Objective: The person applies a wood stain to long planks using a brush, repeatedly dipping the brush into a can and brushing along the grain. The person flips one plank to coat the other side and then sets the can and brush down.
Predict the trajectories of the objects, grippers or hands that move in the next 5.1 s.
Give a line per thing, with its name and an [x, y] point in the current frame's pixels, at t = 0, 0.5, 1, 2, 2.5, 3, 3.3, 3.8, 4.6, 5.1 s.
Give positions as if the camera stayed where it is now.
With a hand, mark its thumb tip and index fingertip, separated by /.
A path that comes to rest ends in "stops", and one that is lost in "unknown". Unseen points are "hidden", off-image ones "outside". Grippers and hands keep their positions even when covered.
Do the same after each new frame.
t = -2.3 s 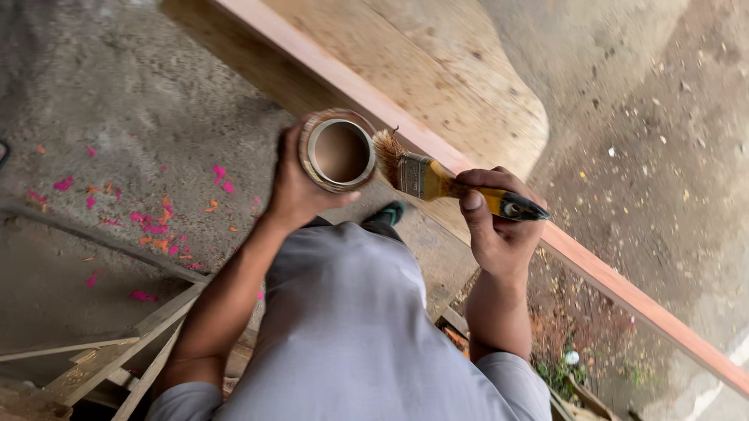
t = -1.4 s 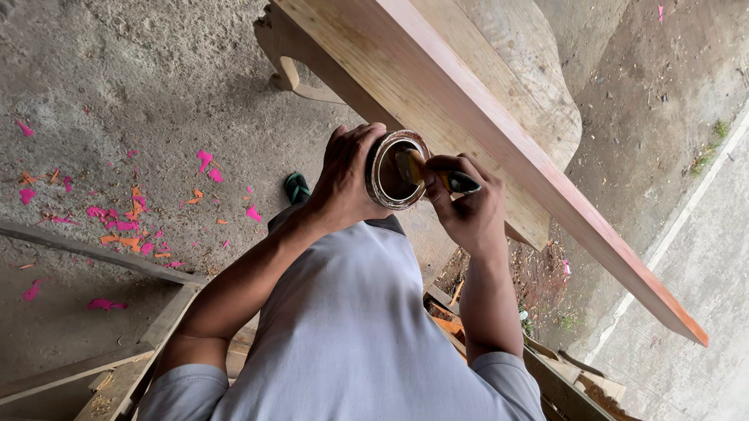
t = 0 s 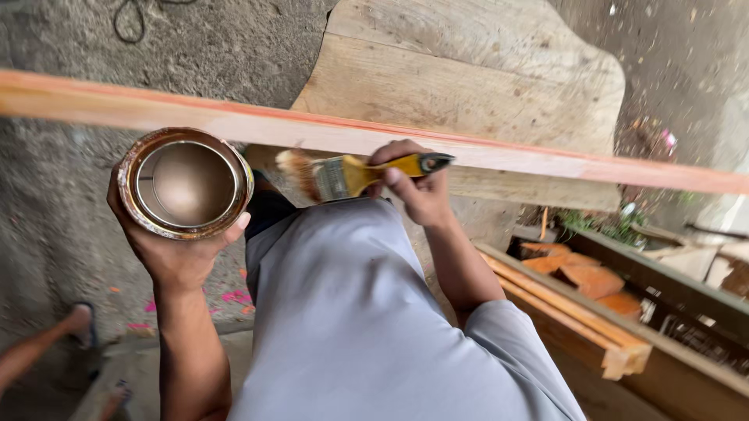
green and yellow stain can: [185, 185] [122, 75] [112, 39] [253, 66] [285, 77] [256, 81] [196, 64] [94, 122] outside outside
yellow-handled paintbrush: [357, 175] [426, 182] [444, 166] [558, 199] [575, 198] [619, 178] [561, 174] [370, 133] [255, 21] [159, 25]
left hand: [244, 218]/[133, 170] [168, 133]/[71, 45] [158, 102]/[70, 3] [246, 95]/[242, 53] [289, 112]/[278, 71] [264, 123]/[252, 79] [228, 129]/[154, 51] [163, 181]/[48, 103] outside outside
right hand: [388, 173]/[379, 162] [431, 192]/[433, 186] [446, 162]/[445, 160] [556, 198]/[554, 195] [580, 199]/[576, 199] [636, 180]/[629, 182] [573, 182]/[568, 183] [377, 143]/[378, 137] [257, 18]/[262, 21] [161, 26]/[174, 29]

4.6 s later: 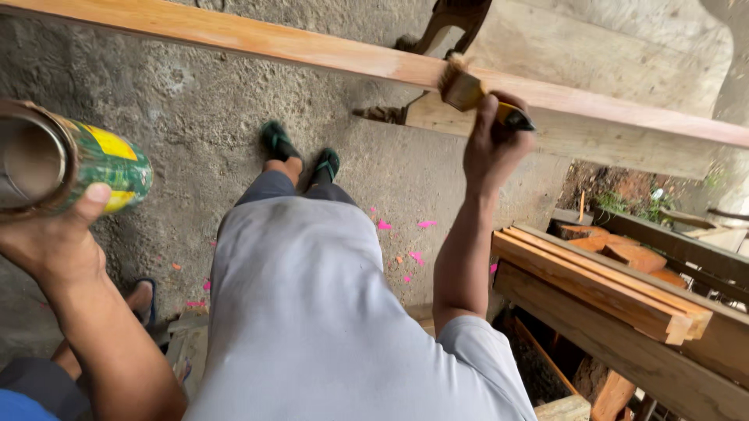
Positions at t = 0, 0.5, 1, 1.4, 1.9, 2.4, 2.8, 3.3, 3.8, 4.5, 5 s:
green and yellow stain can: [68, 164] [23, 150] [43, 132] [101, 154] [266, 60] outside outside outside outside outside outside
yellow-handled paintbrush: [480, 97] [391, 96] [275, 108] [253, 153] [375, 163] [480, 264] [533, 285] [660, 276] outside outside outside
long reddish grooved plank: [480, 82] [480, 82] [480, 82] [480, 82] [480, 82] [480, 82] [480, 82] [480, 82] [480, 82] [480, 82] [627, 134]
left hand: [101, 187]/[23, 157] [118, 181]/[30, 137] [135, 169]/[52, 114] [159, 190]/[85, 106] [257, 100]/[274, 3] [588, 19]/outside outside [734, 50]/outside [716, 49]/outside outside [693, 163]/[673, 150]
right hand: [487, 97]/[482, 96] [401, 100]/[402, 99] [287, 120]/[294, 108] [259, 165]/[275, 153] [394, 179]/[393, 171] [468, 284]/[470, 278] [512, 304]/[514, 300] [648, 292]/[652, 293] outside outside outside

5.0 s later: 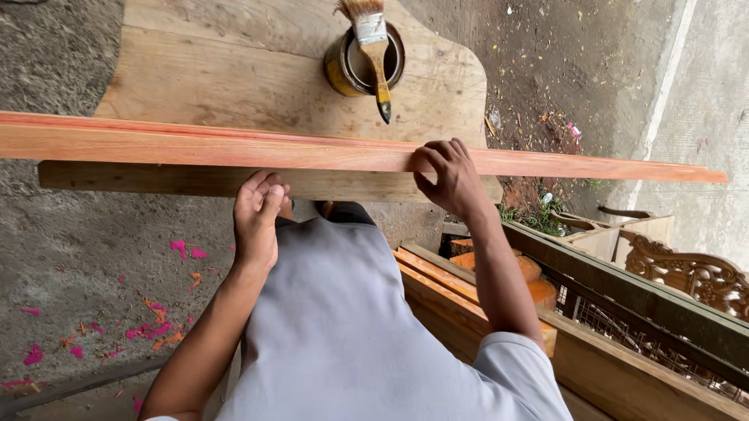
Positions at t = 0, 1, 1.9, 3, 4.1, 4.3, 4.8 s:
long reddish grooved plank: [293, 152] [303, 157] [308, 179] [280, 228] [200, 257] [158, 262] [69, 241]
left hand: [274, 189]/[268, 174] [262, 159]/[265, 158] [283, 196]/[281, 191] [302, 237]/[303, 232] [260, 257]/[264, 258] [241, 251]/[245, 249] [161, 226]/[172, 227]
right hand: [418, 174]/[418, 151] [427, 193]/[430, 177] [448, 172]/[444, 142] [440, 224]/[439, 184] [386, 218]/[404, 209] [370, 207]/[383, 204] [300, 181]/[327, 185]

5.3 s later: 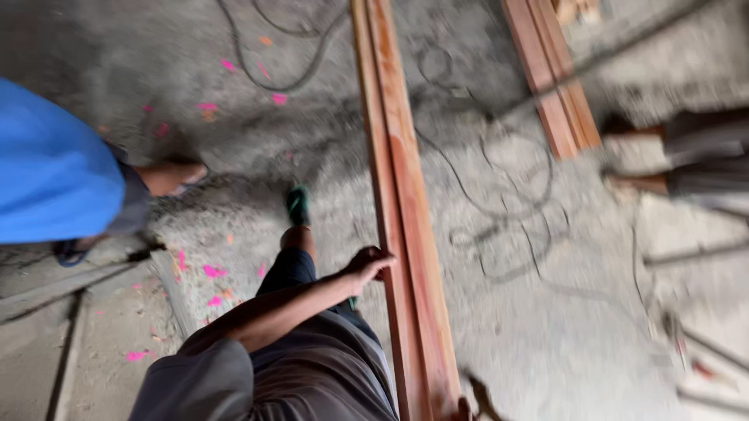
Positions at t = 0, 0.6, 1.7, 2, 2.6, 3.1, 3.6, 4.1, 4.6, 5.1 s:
long reddish grooved plank: [400, 205] [329, 91] outside outside outside stops
left hand: [396, 258]/[388, 261] [352, 146]/[348, 154] outside outside outside outside/[280, 23] outside outside [288, 34]/[296, 45] [344, 170]/[353, 176]
right hand: [444, 360]/[436, 374] [440, 216]/[440, 234] [352, 30]/[354, 46] outside/[356, 9] outside/[344, 7] outside/[320, 5] outside outside [234, 84]/[232, 94] [221, 155]/[220, 153]

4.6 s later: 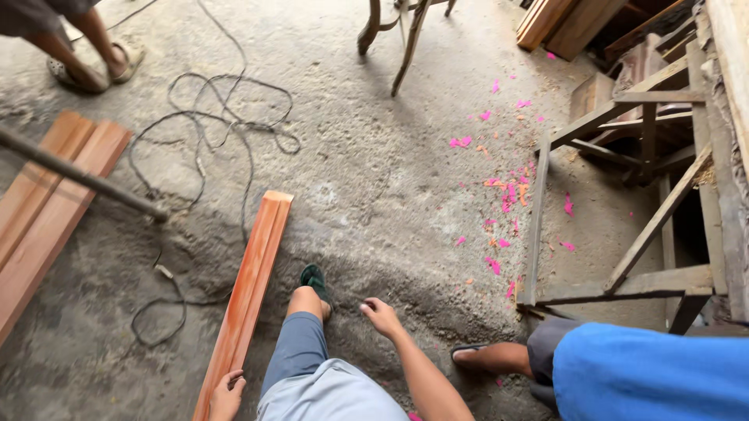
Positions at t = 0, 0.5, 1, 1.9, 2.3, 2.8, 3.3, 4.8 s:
left hand: [261, 345]/[256, 333] [225, 167]/[217, 164] [280, 88]/[276, 89] outside outside outside outside outside
right hand: [357, 299]/[363, 292] [380, 210]/[383, 218] [389, 116]/[389, 132] outside outside outside outside outside

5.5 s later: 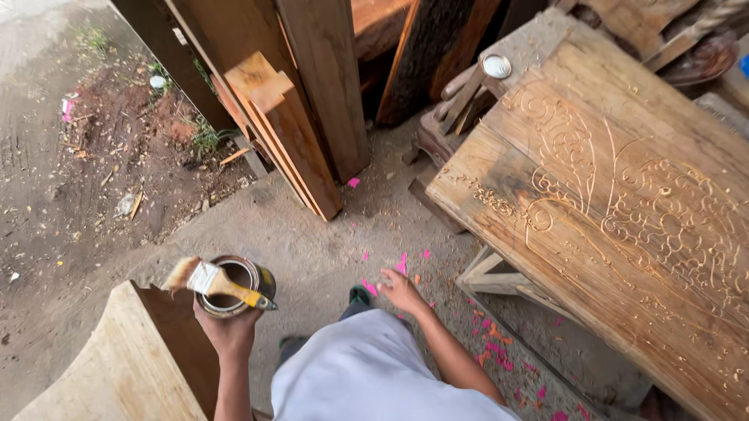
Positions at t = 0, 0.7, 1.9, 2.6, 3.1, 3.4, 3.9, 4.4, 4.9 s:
green and yellow stain can: [234, 287] [353, 47] outside outside outside outside stops
yellow-handled paintbrush: [222, 284] [351, 32] outside outside outside outside stops
round metal can lid: [496, 67] [496, 67] [496, 67] [496, 67] [496, 67] [496, 67] [496, 67] outside outside
left hand: [266, 303]/[212, 282] [347, 150]/[317, 115] [472, 2]/outside outside [375, 11]/[343, 1] [379, 12]/outside [469, 36]/[444, 27] [434, 34]/[418, 31] [444, 11]/[428, 6]
right hand: [375, 282]/[379, 264] [441, 157]/[450, 146] outside outside outside outside outside outside outside

